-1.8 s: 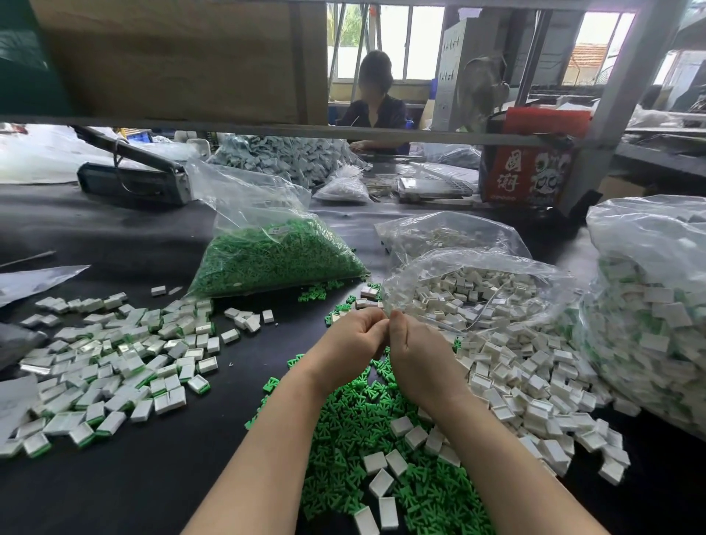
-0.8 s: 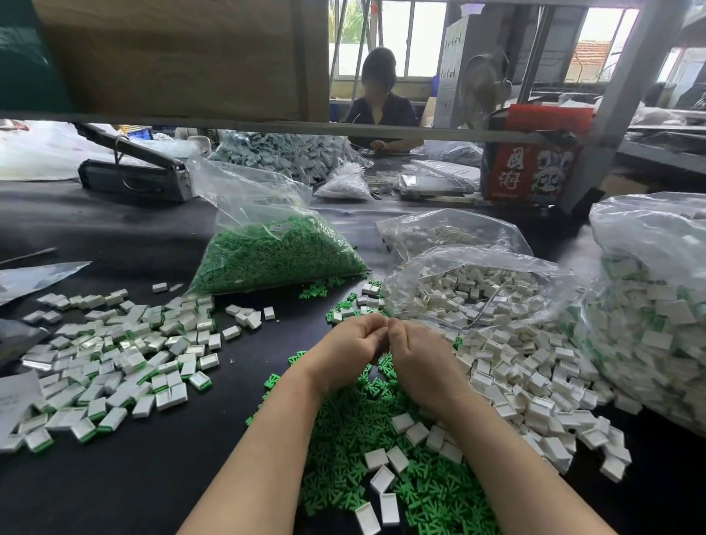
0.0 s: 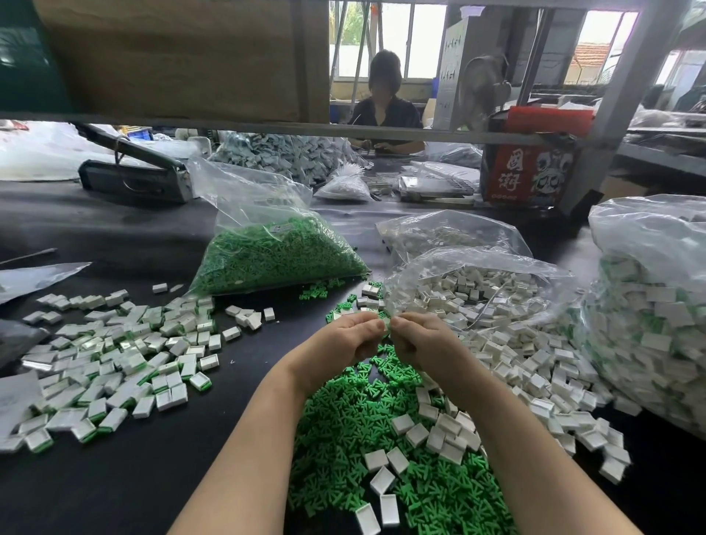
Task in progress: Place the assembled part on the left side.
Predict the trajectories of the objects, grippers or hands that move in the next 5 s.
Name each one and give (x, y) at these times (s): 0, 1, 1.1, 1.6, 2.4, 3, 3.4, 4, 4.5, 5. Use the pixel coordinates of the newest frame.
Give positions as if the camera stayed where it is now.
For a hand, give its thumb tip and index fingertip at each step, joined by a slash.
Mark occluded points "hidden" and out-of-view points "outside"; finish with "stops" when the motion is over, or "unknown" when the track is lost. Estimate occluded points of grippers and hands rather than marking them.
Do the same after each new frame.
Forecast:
left hand: (387, 323)/(387, 340) (388, 339)/(399, 343) (390, 339)/(399, 345) (390, 335)/(401, 343) (378, 300)/(392, 315) (384, 305)/(400, 312) (383, 307)/(400, 314) (399, 311)/(395, 336) (397, 310)/(398, 337) (391, 315)/(408, 324)
right hand: (390, 322)/(402, 343) (387, 336)/(398, 356) (386, 338)/(398, 356) (386, 333)/(391, 352) (389, 310)/(389, 282) (394, 309)/(392, 284) (392, 312)/(388, 287) (401, 305)/(400, 332) (402, 302)/(398, 331) (402, 312)/(388, 326)

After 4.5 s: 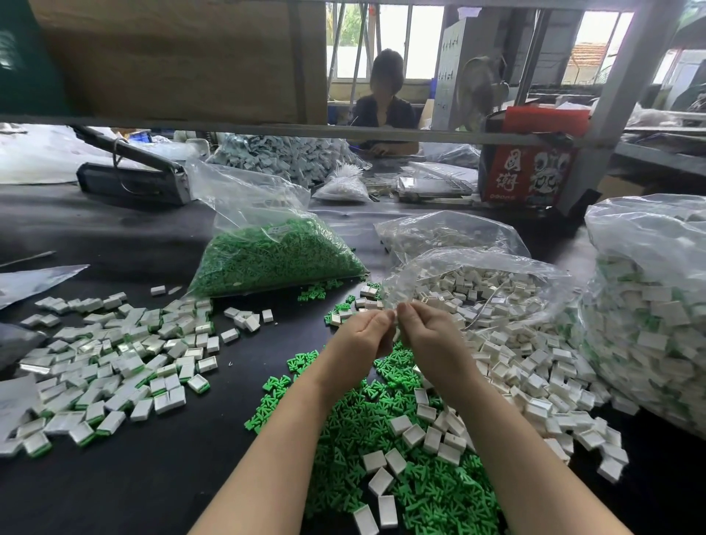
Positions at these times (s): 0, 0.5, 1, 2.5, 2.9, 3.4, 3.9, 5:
left hand: (394, 310)/(395, 338) (389, 315)/(406, 325) (386, 318)/(402, 324) (394, 300)/(407, 297) (390, 307)/(402, 306) (394, 307)/(410, 317) (401, 316)/(413, 326) (400, 319)/(410, 331)
right hand: (399, 302)/(396, 332) (400, 313)/(386, 327) (395, 318)/(383, 329) (398, 298)/(367, 316) (399, 297)/(367, 327) (391, 297)/(366, 345) (388, 303)/(367, 342) (387, 308)/(375, 330)

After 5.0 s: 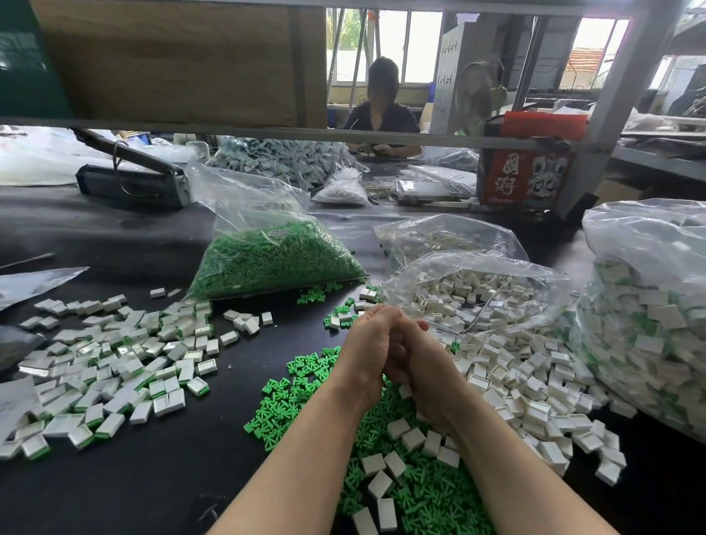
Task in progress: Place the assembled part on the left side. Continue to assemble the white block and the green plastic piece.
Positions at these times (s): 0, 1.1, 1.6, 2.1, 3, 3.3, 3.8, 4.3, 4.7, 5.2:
small white plastic block: hidden hidden (394, 331) (408, 321) hidden hidden hidden hidden hidden hidden
small white plastic block: hidden hidden hidden hidden hidden hidden (345, 337) (362, 327) (377, 319) (371, 298)
left hand: (399, 322)/(409, 334) (398, 323)/(417, 334) (404, 315)/(414, 323) (408, 323)/(417, 318) (217, 345)/(219, 329) (341, 320)/(335, 293) (352, 340)/(354, 323) (343, 334)/(342, 330) (381, 322)/(376, 313) (369, 305)/(368, 295)
right hand: (387, 311)/(374, 333) (386, 315)/(375, 338) (407, 301)/(390, 351) (422, 296)/(395, 339) (385, 325)/(391, 346) (394, 337)/(395, 326) (385, 341)/(389, 338) (344, 371)/(351, 358) (363, 349)/(367, 345) (393, 312)/(395, 307)

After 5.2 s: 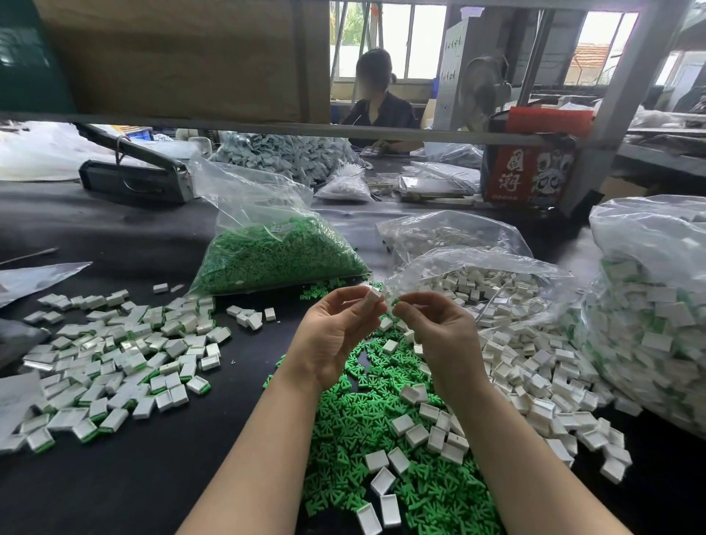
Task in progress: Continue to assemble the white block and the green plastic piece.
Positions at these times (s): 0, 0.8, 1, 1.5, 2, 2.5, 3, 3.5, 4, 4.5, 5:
small white plastic block: (375, 293) (382, 302) (380, 298) (398, 309) (395, 306) (394, 306) (391, 313) (395, 320) (399, 328) hidden hidden
small green plastic clip: (394, 303) (406, 296) (406, 297) (405, 297) (402, 302) (400, 303) (394, 314) (397, 319) hidden hidden hidden
left hand: (373, 301)/(372, 291) (383, 302)/(380, 289) (382, 301)/(379, 288) (395, 305)/(394, 301) (401, 308)/(395, 308) (398, 311)/(392, 308) (396, 316)/(389, 315) (389, 319)/(388, 324) (394, 324)/(395, 344) (391, 328)/(393, 351) (395, 334)/(390, 355)
right hand: (397, 308)/(399, 303) (410, 303)/(405, 291) (410, 301)/(410, 296) (416, 298)/(411, 297) (409, 299)/(411, 300) (406, 300)/(408, 301) (396, 311)/(399, 310) (400, 312)/(403, 332) (404, 311)/(408, 345) (394, 318)/(393, 353) (393, 321)/(397, 360)

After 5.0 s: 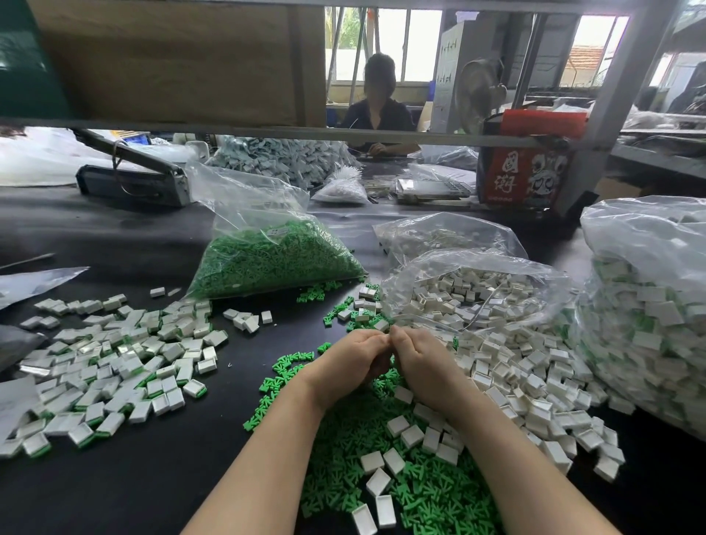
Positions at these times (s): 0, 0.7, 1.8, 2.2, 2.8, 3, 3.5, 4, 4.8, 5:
left hand: (391, 336)/(385, 356) (394, 335)/(415, 357) (395, 313)/(408, 307) (393, 311)/(397, 313) (393, 313)/(410, 316) (391, 315)/(402, 307) (396, 317)/(419, 313) (394, 318)/(417, 316) (395, 312)/(406, 292) (394, 308)/(406, 291)
right hand: (389, 323)/(393, 361) (380, 323)/(377, 364) (402, 295)/(366, 327) (398, 294)/(361, 315) (387, 302)/(361, 339) (384, 306)/(365, 331) (381, 316)/(362, 320) (380, 319)/(362, 321) (396, 307)/(392, 330) (397, 310)/(392, 334)

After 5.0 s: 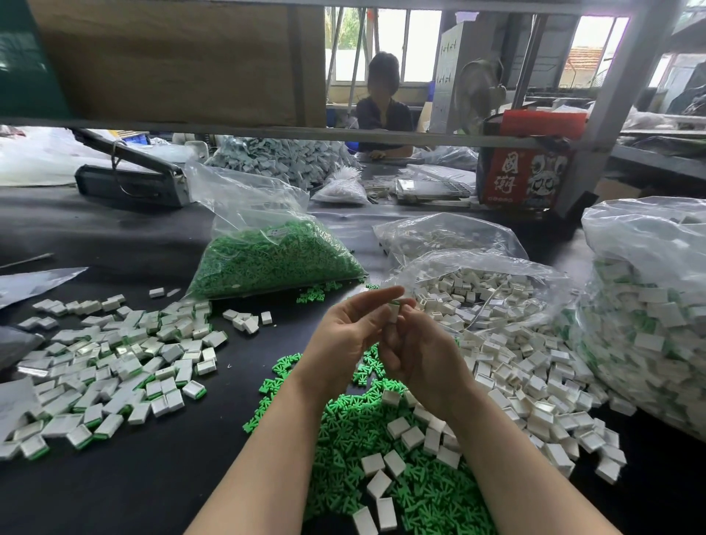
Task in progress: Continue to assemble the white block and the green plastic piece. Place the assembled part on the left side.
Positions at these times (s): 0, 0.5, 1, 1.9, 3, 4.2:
small white plastic block: (394, 312) hidden hidden (226, 340) stops
small white plastic block: hidden hidden hidden (375, 317) (369, 308) (391, 310)
left hand: (394, 309)/(406, 292) (227, 335)/(234, 327) (248, 326)/(256, 320) (378, 325)/(374, 315) (374, 312)/(372, 303) (397, 316)/(394, 311)
right hand: (397, 311)/(393, 336) (408, 312)/(410, 329) (416, 355)/(369, 329) (383, 331)/(388, 320) (399, 316)/(397, 307) (406, 299)/(407, 296)

